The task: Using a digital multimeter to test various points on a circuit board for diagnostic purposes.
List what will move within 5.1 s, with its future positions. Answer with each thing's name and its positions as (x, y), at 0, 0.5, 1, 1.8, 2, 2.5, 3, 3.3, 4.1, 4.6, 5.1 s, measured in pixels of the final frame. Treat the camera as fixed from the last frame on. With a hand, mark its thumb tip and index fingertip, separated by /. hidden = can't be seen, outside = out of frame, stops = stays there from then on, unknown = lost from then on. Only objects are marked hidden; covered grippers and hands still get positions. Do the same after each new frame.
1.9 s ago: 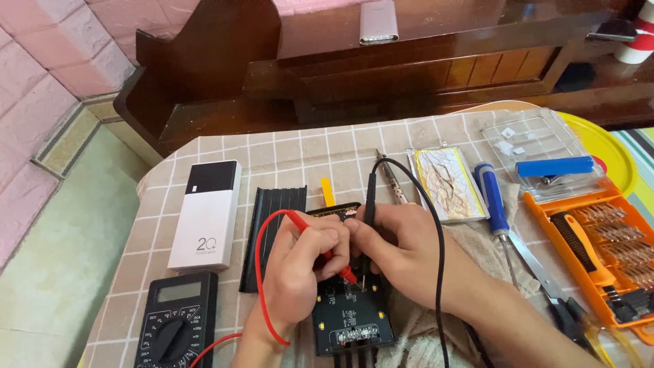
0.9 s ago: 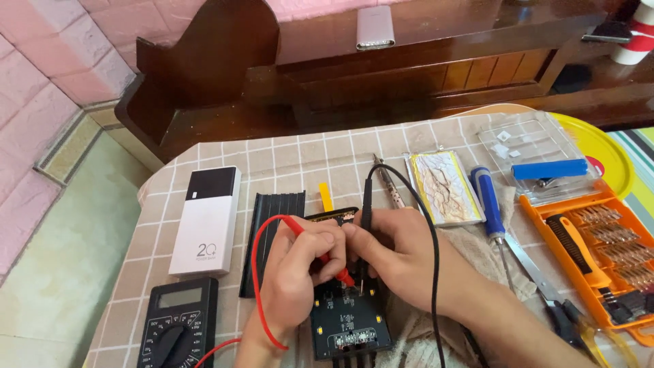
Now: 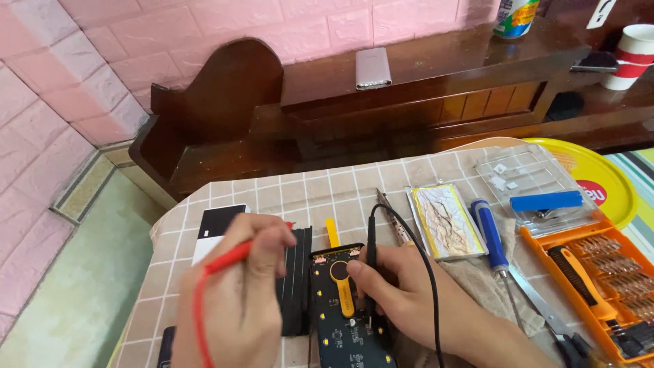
red multimeter probe: (245, 249) (302, 346) (297, 341) (286, 329) (289, 326) (281, 336) (283, 325) stops
black multimeter probe: (371, 262) (370, 262) (372, 268) (374, 234) (373, 235) (373, 239) (371, 237) (374, 234) (370, 238) stops
left hand: (267, 228)/(291, 250) outside/(313, 359) unknown
right hand: (348, 263)/(361, 296) (346, 268)/(356, 298) (343, 273)/(353, 294) (345, 239)/(359, 267) (344, 242)/(358, 270) (340, 249)/(356, 279) (343, 244)/(358, 270) stops

